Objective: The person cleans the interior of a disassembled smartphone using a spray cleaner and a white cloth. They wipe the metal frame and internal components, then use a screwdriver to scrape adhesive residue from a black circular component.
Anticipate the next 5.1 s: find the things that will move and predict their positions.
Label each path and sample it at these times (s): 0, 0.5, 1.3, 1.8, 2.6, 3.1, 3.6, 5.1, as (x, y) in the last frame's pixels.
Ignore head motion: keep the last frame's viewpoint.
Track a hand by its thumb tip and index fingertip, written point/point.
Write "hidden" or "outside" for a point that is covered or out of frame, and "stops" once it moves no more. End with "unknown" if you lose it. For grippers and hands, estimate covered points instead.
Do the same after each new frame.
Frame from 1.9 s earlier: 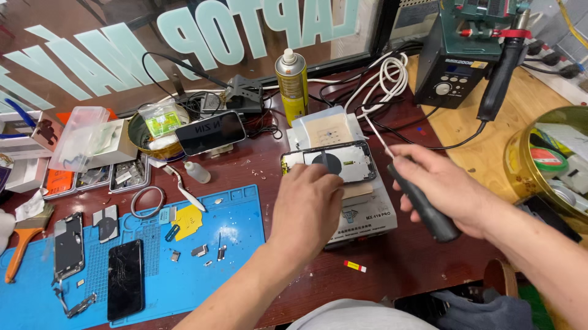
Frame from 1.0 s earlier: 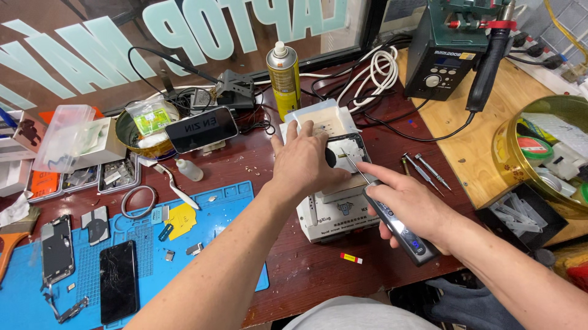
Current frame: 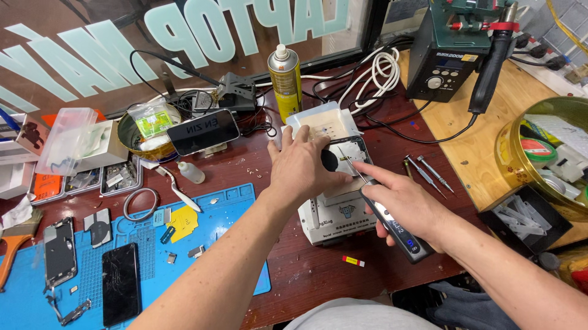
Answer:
black electric screwdriver tool: (395, 222) (415, 234) (411, 235) (408, 232) (408, 233) (402, 217) (403, 195) (401, 200)
open smartphone frame with black coil: (327, 157) (329, 158) (330, 159) (334, 159) (328, 161) (327, 159) (327, 159) (338, 163)
left hand: (347, 185)/(325, 141) (347, 185)/(325, 140) (346, 186)/(339, 151) (343, 184)/(346, 150) (354, 182)/(342, 144) (313, 122)/(307, 127) (231, 161)/(251, 178) (350, 149)/(337, 136)
right hand: (361, 188)/(353, 164) (380, 194)/(373, 168) (373, 196)/(368, 175) (376, 194)/(371, 171) (384, 190)/(376, 167) (381, 179)/(375, 155) (391, 161)/(390, 138) (383, 163)/(382, 134)

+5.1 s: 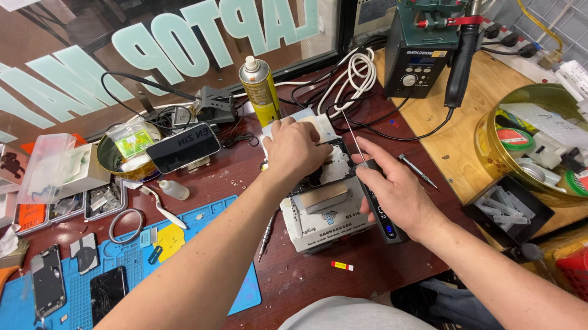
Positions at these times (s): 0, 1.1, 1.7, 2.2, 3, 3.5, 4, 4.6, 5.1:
black electric screwdriver tool: (379, 204) (398, 218) (413, 255) (401, 263) (423, 199) (401, 208) (389, 194) stops
left hand: (328, 155)/(314, 143) (311, 134)/(298, 124) (248, 197)/(251, 211) (262, 228)/(268, 243) (252, 211)/(260, 222) (262, 239)/(266, 245) (245, 245)/(237, 223) (148, 274)/(158, 272) (37, 241)/(41, 243)
right hand: (357, 169)/(356, 138) (369, 183)/(357, 152) (365, 243)/(333, 216) (350, 261)/(319, 232) (393, 178)/(399, 164) (382, 199)/(391, 176) (356, 104)/(355, 92) (139, 256)/(141, 249) (103, 218)/(104, 217)

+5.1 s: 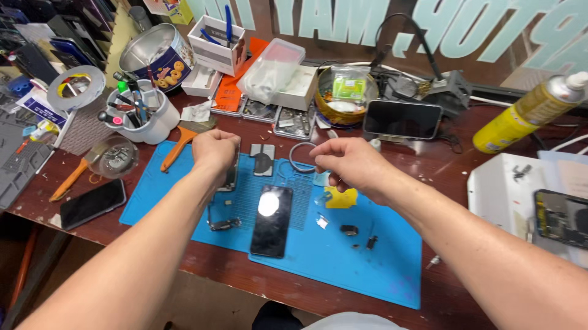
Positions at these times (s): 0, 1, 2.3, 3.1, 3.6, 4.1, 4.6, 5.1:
open smartphone frame with black coil: (565, 220) (565, 220) (565, 220) (565, 220) (565, 220) (565, 220) (511, 214) (507, 215)
small white cloth: (196, 112) (386, 136) (585, 101) (494, 100) (474, 98) (455, 141) (437, 183) (476, 197)
yellow spray can: (528, 114) (528, 114) (528, 114) (501, 107) (496, 110) (497, 122) stops
left hand: (238, 140)/(238, 142) (384, 138)/(388, 131) (513, 142)/(497, 127) (505, 121)/(479, 86) (491, 118)/(477, 88) (500, 167)/(483, 136) (498, 242)/(453, 169) (497, 238)/(454, 178)
right hand: (319, 162)/(311, 159) (425, 136)/(417, 126) (586, 94)/outside (518, 93)/(518, 89) (508, 91)/(506, 85) (513, 92)/(511, 87) (483, 181)/(473, 174) (506, 195)/(498, 189)

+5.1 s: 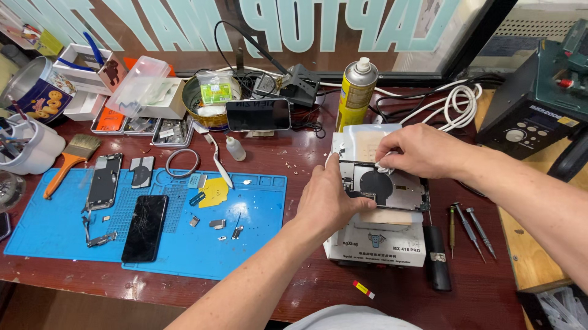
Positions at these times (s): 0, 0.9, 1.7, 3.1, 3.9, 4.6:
small white cloth: (384, 166) (406, 163) (423, 167) (436, 202) (427, 240) (395, 210)
left hand: (374, 210)/(336, 158) (375, 212)/(336, 159) (375, 213)/(338, 164) (376, 212)/(337, 160) (374, 212)/(337, 161) (362, 217)/(337, 159)
right hand: (382, 164)/(378, 159) (404, 163)/(401, 158) (419, 166)/(418, 161) (434, 192)/(441, 197) (427, 220)/(431, 224) (398, 216)/(399, 211)

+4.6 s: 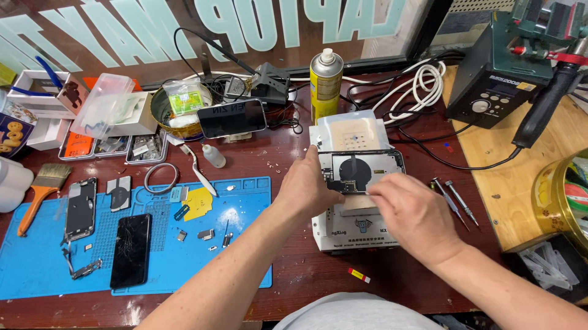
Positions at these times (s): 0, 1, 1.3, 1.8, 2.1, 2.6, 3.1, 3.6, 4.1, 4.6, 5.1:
small white cloth: (370, 192) (369, 188) (368, 190) (388, 189) (420, 172) (370, 185) (409, 159) (423, 208) (421, 196) (397, 144) hidden
left hand: (341, 204)/(311, 151) (340, 203)/(313, 161) (340, 203)/(314, 160) (340, 204)/(314, 159) (339, 204)/(313, 159) (339, 203)/(313, 160) (339, 204)/(311, 160) (328, 168)/(308, 151) (306, 160)/(316, 160) (300, 166)/(313, 169) (307, 157)/(314, 159)
right hand: (373, 198)/(374, 192) (378, 196)/(378, 191) (376, 196)/(376, 190) (389, 196)/(390, 192) (416, 176)/(413, 169) (387, 191)/(371, 185) (406, 161)/(401, 154) (419, 197)/(412, 198) (421, 183)/(412, 183) (390, 149)/(385, 142) (389, 155)/(388, 153)

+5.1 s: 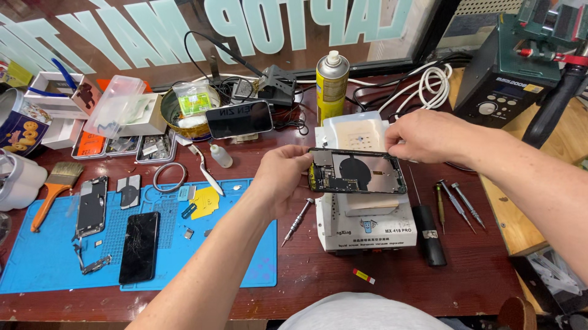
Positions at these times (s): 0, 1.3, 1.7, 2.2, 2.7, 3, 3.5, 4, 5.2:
open smartphone frame with black coil: (357, 171) (350, 160) stops
small white cloth: hidden (427, 134) (376, 151) (366, 162) (372, 162) (355, 164) (378, 155) (361, 148) (375, 165)
left hand: (313, 154)/(320, 156) (305, 163)/(309, 161) (318, 171)/(310, 162) (344, 201)/(307, 150) (341, 201)/(311, 152) stops
right hand: (396, 153)/(394, 151) (429, 129)/(426, 125) (384, 151)/(382, 145) (377, 163)/(371, 160) (382, 161)/(376, 158) (362, 168)/(357, 164) (377, 156)/(372, 151) (360, 148)/(360, 146) (385, 161)/(383, 159)

